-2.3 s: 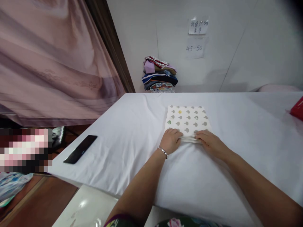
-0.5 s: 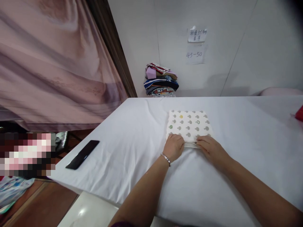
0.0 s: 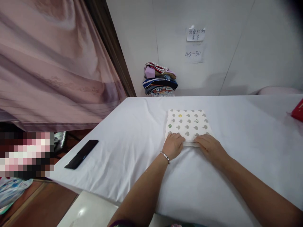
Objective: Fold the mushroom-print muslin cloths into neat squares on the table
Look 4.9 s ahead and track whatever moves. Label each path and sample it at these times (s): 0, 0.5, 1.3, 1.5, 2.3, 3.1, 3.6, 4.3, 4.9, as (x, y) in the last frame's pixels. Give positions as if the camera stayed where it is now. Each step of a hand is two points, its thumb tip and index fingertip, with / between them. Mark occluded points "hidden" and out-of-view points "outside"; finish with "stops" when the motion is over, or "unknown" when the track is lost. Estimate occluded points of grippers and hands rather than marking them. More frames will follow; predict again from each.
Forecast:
left hand: (181, 143)/(185, 142) (184, 144)/(186, 142) (184, 141)/(183, 142) (184, 143)/(184, 141) (182, 142)/(183, 142) (168, 144)/(171, 141) (168, 144)/(168, 140) (165, 142)/(167, 140) (165, 143)/(166, 141)

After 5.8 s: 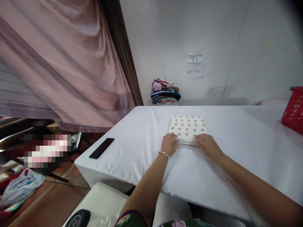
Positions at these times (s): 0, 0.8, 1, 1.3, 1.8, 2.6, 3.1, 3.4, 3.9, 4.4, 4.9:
left hand: (176, 141)/(178, 136) (176, 139)/(179, 139) (176, 140)/(179, 140) (177, 141)/(178, 142) (176, 141)/(178, 142) (177, 141)/(177, 143) (179, 135)/(177, 130) (179, 135)/(177, 130) (182, 130)/(176, 126) (181, 131)/(175, 126) (182, 125)/(175, 121)
right hand: (198, 142)/(194, 141) (191, 141)/(188, 142) (190, 142)/(187, 142) (190, 142)/(186, 142) (199, 139)/(197, 141) (182, 148)/(178, 139) (185, 143)/(182, 135) (194, 134)/(196, 129) (191, 128)/(192, 124) stops

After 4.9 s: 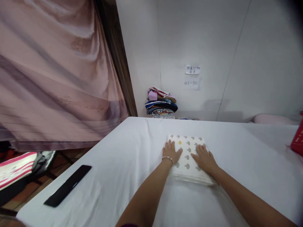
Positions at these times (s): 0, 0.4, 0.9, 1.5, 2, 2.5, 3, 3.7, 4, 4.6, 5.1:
white mushroom-print muslin cloth: (188, 158) (189, 159) (189, 157) (189, 158) (190, 159) (189, 157) (188, 155) (195, 173) (186, 176) (186, 171) (185, 171)
left hand: (181, 149)/(173, 142) (181, 150)/(173, 142) (183, 157)/(175, 147) (174, 166)/(167, 155) (172, 163)/(163, 157) (174, 160)/(168, 156) (179, 157)/(175, 151) (157, 143)/(159, 141) (165, 150)/(162, 153) (165, 151)/(157, 150) (170, 180)/(162, 164)
right hand: (193, 153)/(195, 146) (194, 145)/(198, 139) (198, 156)/(201, 149) (209, 169)/(212, 161) (206, 166)/(210, 159) (192, 181)/(184, 165) (200, 167)/(197, 151) (213, 145)/(206, 141) (202, 160)/(200, 157) (206, 163)/(210, 156) (215, 183)/(214, 168)

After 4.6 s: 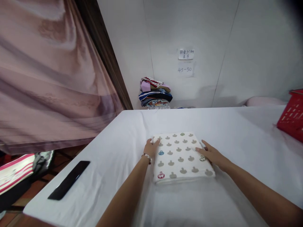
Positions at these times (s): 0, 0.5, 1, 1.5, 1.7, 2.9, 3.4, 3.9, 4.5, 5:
left hand: (160, 141)/(153, 140) (165, 166)/(157, 152) (168, 164)/(163, 153) (167, 163)/(163, 152) (167, 163)/(163, 152) (171, 164)/(166, 152) (173, 165)/(168, 153) (174, 153)/(167, 143) (170, 163)/(166, 152) (162, 188)/(162, 177)
right hand: (199, 148)/(203, 141) (206, 163)/(206, 150) (196, 147)/(199, 149) (199, 145)/(201, 147) (200, 146)/(202, 149) (189, 152)/(188, 140) (182, 154)/(185, 142) (185, 142)/(189, 134) (190, 163)/(189, 151) (203, 183)/(195, 170)

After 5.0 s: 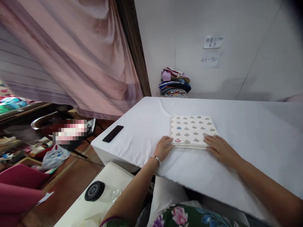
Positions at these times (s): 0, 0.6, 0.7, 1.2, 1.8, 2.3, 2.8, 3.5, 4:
left hand: (173, 146)/(174, 140) (172, 145)/(173, 141) (172, 145)/(173, 141) (179, 146)/(179, 138) (183, 144)/(184, 140) (183, 142)/(184, 140) (182, 142)/(185, 142) (184, 145)/(185, 143) (185, 143)/(184, 143)
right hand: (207, 149)/(202, 140) (211, 148)/(205, 140) (212, 148)/(207, 139) (208, 148)/(203, 138) (199, 147)/(194, 142) (199, 145)/(194, 140) stops

